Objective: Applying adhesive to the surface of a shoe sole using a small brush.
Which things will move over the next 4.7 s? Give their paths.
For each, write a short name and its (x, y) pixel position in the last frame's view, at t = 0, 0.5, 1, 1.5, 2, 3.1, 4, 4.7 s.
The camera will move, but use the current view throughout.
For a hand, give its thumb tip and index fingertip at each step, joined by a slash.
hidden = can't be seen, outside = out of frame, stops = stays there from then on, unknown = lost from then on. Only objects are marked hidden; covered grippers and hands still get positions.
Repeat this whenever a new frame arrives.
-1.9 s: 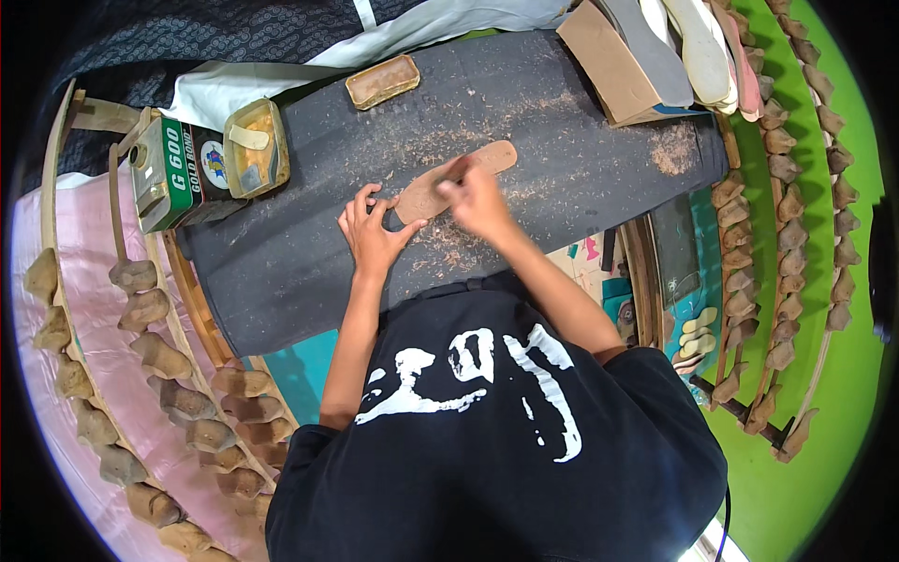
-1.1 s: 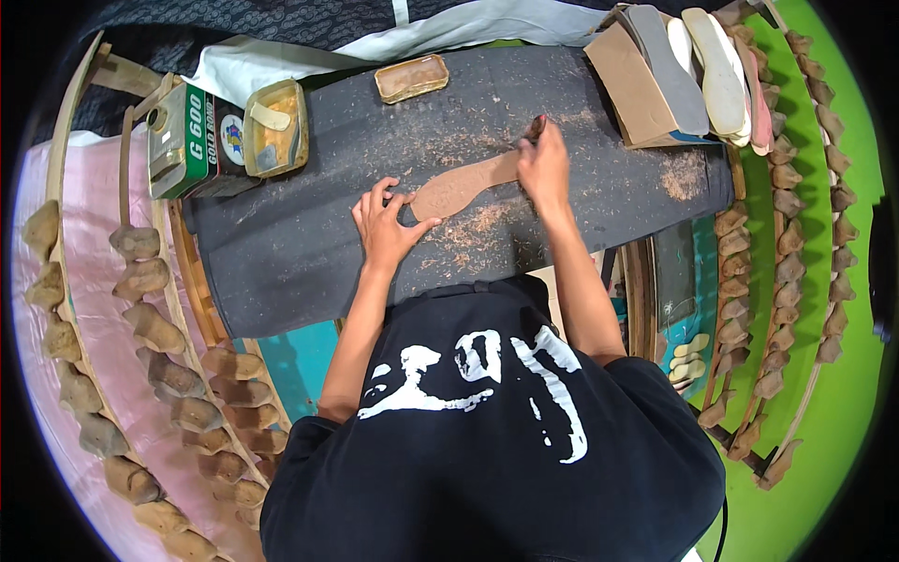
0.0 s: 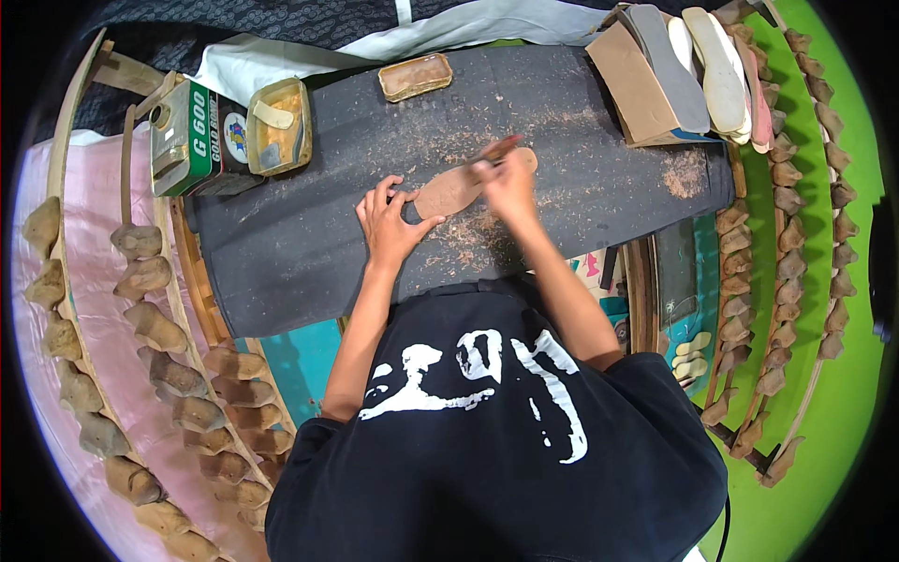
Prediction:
grey and tan shoe sole: (459, 185) (475, 173) (471, 175) (472, 179) (475, 179) (466, 181) (476, 177) (464, 181)
small red-handled glue brush: (492, 153) (437, 210) (481, 187) (525, 166) (566, 147) (505, 161) hidden hidden
right hand: (476, 168)/(483, 158) (452, 207)/(451, 198) (471, 213)/(462, 201) (505, 194)/(500, 184) (559, 152)/(562, 144) (494, 177)/(499, 167) (529, 189)/(521, 178) (478, 203)/(470, 193)

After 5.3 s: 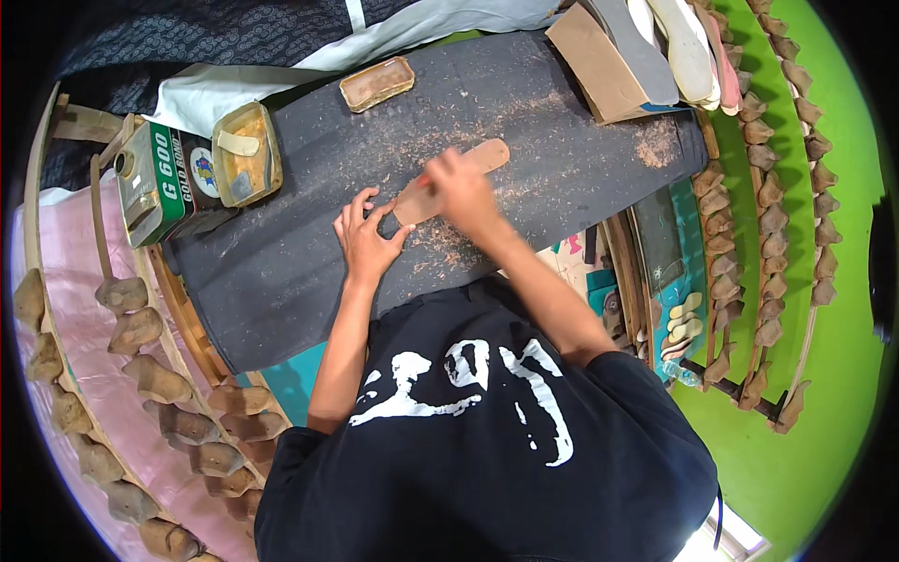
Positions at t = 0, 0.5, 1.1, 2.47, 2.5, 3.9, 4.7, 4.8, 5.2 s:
grey and tan shoe sole: (430, 194) (447, 179) (454, 182) (452, 190) (452, 194) (424, 416) (460, 408) (460, 411) (446, 414)
small red-handled glue brush: (426, 180) (554, 102) (416, 55) (409, 58) stops
left hand: (410, 231)/(393, 207) (410, 234)/(391, 208) (382, 146)/(346, 116) (398, 219)/(383, 217) (396, 218)/(384, 217) (445, 403)/(435, 397) (458, 416)/(446, 415) (457, 417)/(444, 416) (455, 421)/(434, 423)
right hand: (441, 187)/(432, 173) (541, 104)/(547, 96) (404, 64)/(409, 60) (496, 169)/(491, 151) (499, 171)/(496, 156) (474, 398)/(454, 393) (493, 389)/(478, 389) (487, 394)/(472, 395) (476, 395)/(465, 396)

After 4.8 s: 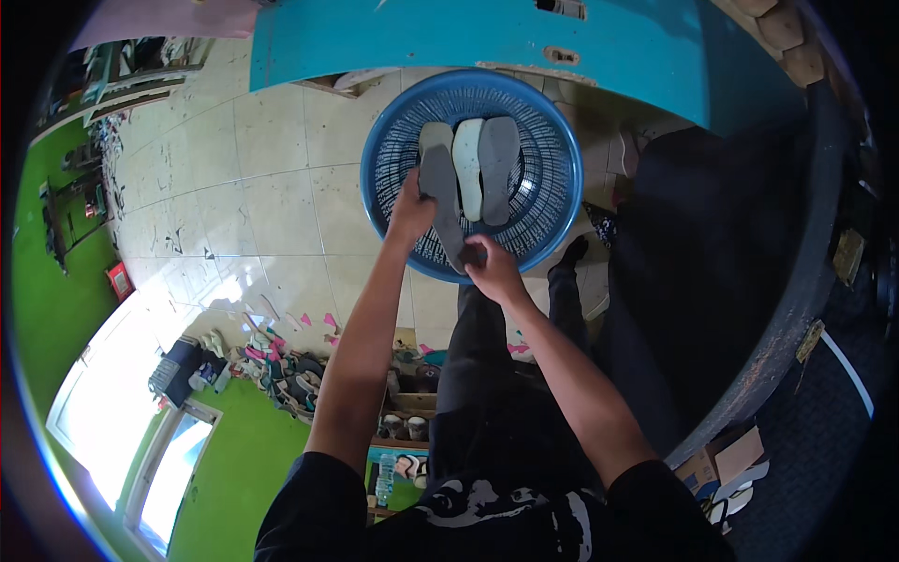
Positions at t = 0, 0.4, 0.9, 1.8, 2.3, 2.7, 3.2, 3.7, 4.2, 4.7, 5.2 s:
grey and tan shoe sole: (445, 207) (427, 171) (419, 164) hidden hidden hidden hidden hidden hidden hidden hidden
left hand: (431, 198)/(428, 168) (415, 186)/(416, 146) (413, 188)/(408, 156) (614, 256)/(620, 233) (712, 356)/(734, 338) (728, 382)/(742, 372) (730, 397)/(736, 401) (736, 406)/(738, 409) (746, 455)/(748, 462) (752, 465)/(757, 470) (761, 456)/(765, 457)
right hand: (467, 263)/(468, 237) (442, 229)/(443, 209) (433, 229)/(433, 210) (633, 272)/(631, 265) (716, 376)/(720, 367) (732, 402)/(733, 397) (731, 408)/(733, 405) (716, 424)/(719, 423) (724, 479)/(730, 475) (704, 517)/(710, 515) (709, 496)/(718, 497)

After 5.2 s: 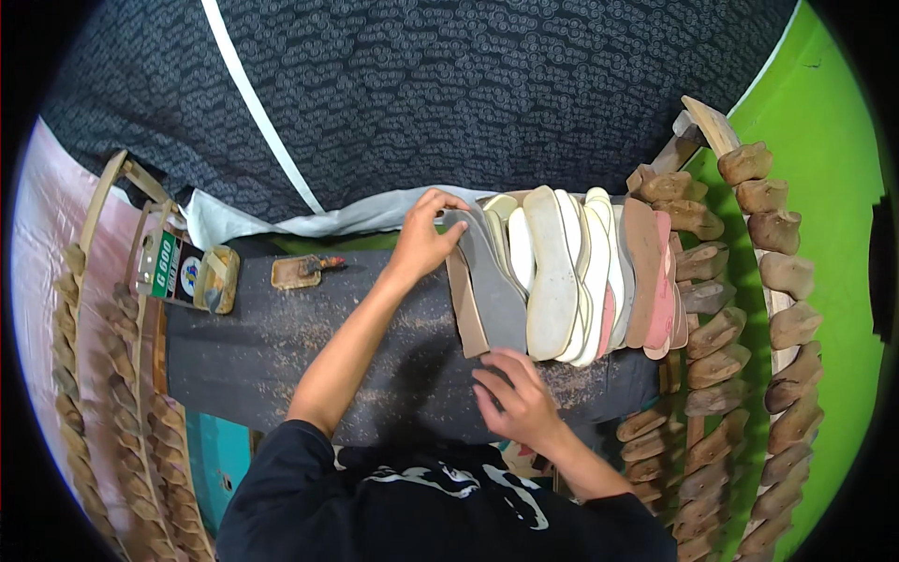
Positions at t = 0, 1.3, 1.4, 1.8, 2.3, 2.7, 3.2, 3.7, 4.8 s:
grey and tan shoe sole: (490, 285) (324, 365) (324, 365) (322, 363) (325, 362) (325, 360) (268, 338) (322, 361) (323, 370)
left hand: (461, 227)/(462, 211) (284, 360)/(285, 348) (286, 361)/(287, 347) (285, 363)/(282, 348) (293, 369)/(288, 352) (306, 379)/(290, 348) (271, 350)/(285, 330) (264, 355)/(282, 349) (303, 287)/(295, 255)
right hand: (484, 390)/(480, 375) (375, 373)/(379, 355) (376, 374)/(381, 354) (378, 375)/(385, 353) (369, 372)/(381, 355) (369, 370)/(377, 358) (321, 370)/(333, 344) (376, 369)/(381, 355) (326, 261)/(332, 259)

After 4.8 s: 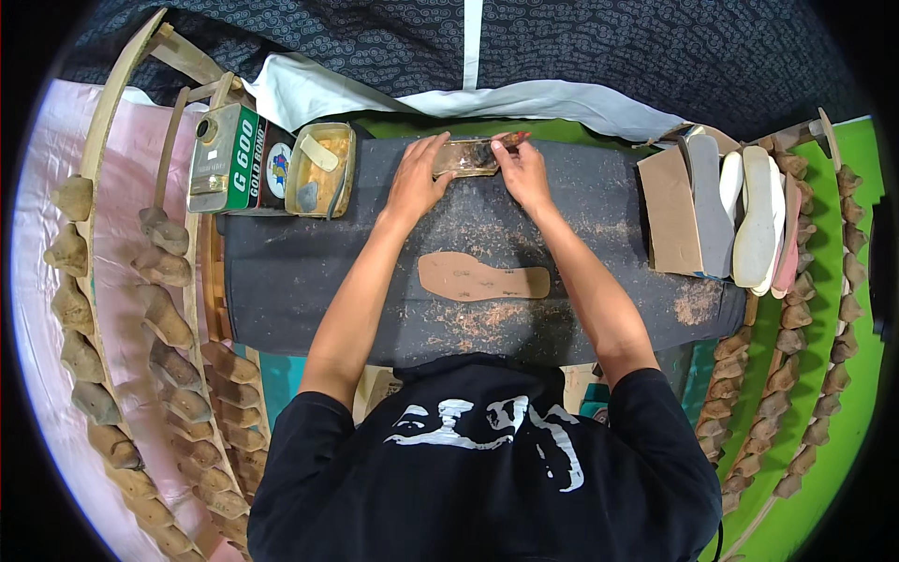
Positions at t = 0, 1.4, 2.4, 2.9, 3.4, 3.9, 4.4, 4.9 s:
grey and tan shoe sole: (482, 280) (495, 279) (500, 269) (501, 271) (499, 272) (502, 270) (499, 270) (528, 240)
small red-handled glue brush: (500, 143) (568, 259) (485, 289) (458, 304) (431, 290) (427, 293) (424, 297) (540, 247)
left hand: (452, 174)/(444, 133) (459, 306)/(443, 268) (457, 298)/(446, 263) (456, 298)/(445, 265) (446, 292)/(435, 254) (454, 294)/(419, 245) (446, 293)/(427, 248) (463, 294)/(445, 253)
right hand: (494, 145)/(496, 142) (549, 260)/(556, 253) (476, 289)/(484, 280) (465, 301)/(464, 295) (442, 286)/(437, 267) (444, 272)/(447, 256) (443, 289)/(437, 278) (518, 246)/(532, 239)

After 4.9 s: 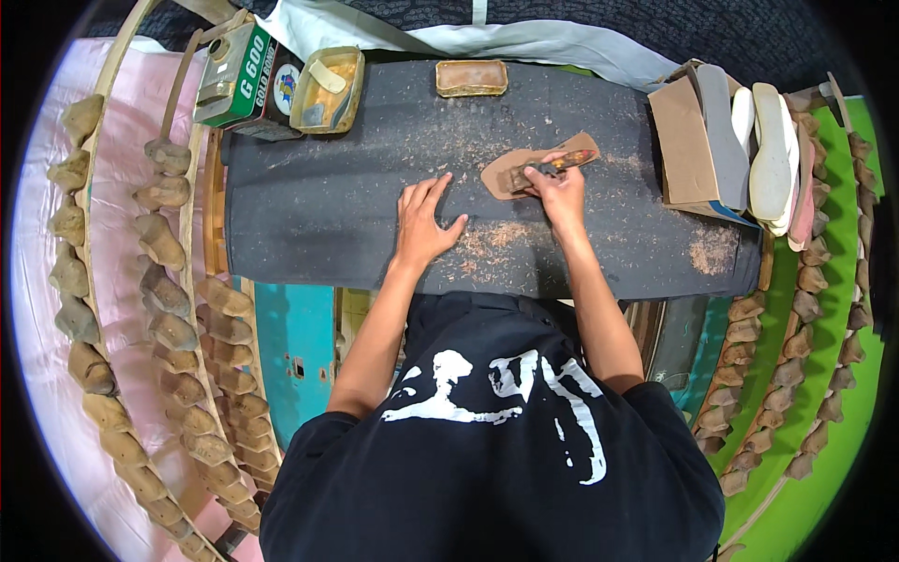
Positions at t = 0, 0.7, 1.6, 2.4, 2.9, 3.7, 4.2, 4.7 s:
grey and tan shoe sole: (535, 163) (510, 184) (496, 195) (492, 195) (495, 192) (497, 194) (504, 188) (514, 188)
small red-handled glue brush: (548, 166) (502, 205) (472, 241) (502, 215) (476, 218) (562, 170) (473, 188) (460, 168)
left hand: (467, 219)/(450, 173) (480, 226)/(472, 169) (451, 232)/(438, 163) (453, 229)/(447, 166) (454, 229)/(446, 167) (453, 227)/(445, 170) (456, 226)/(439, 158) (454, 227)/(434, 159)
right hand: (525, 168)/(539, 162) (497, 210)/(502, 199) (482, 242)/(469, 226) (513, 223)/(499, 209) (492, 226)/(477, 214) (545, 177)/(555, 172) (460, 201)/(472, 192) (451, 182)/(463, 173)

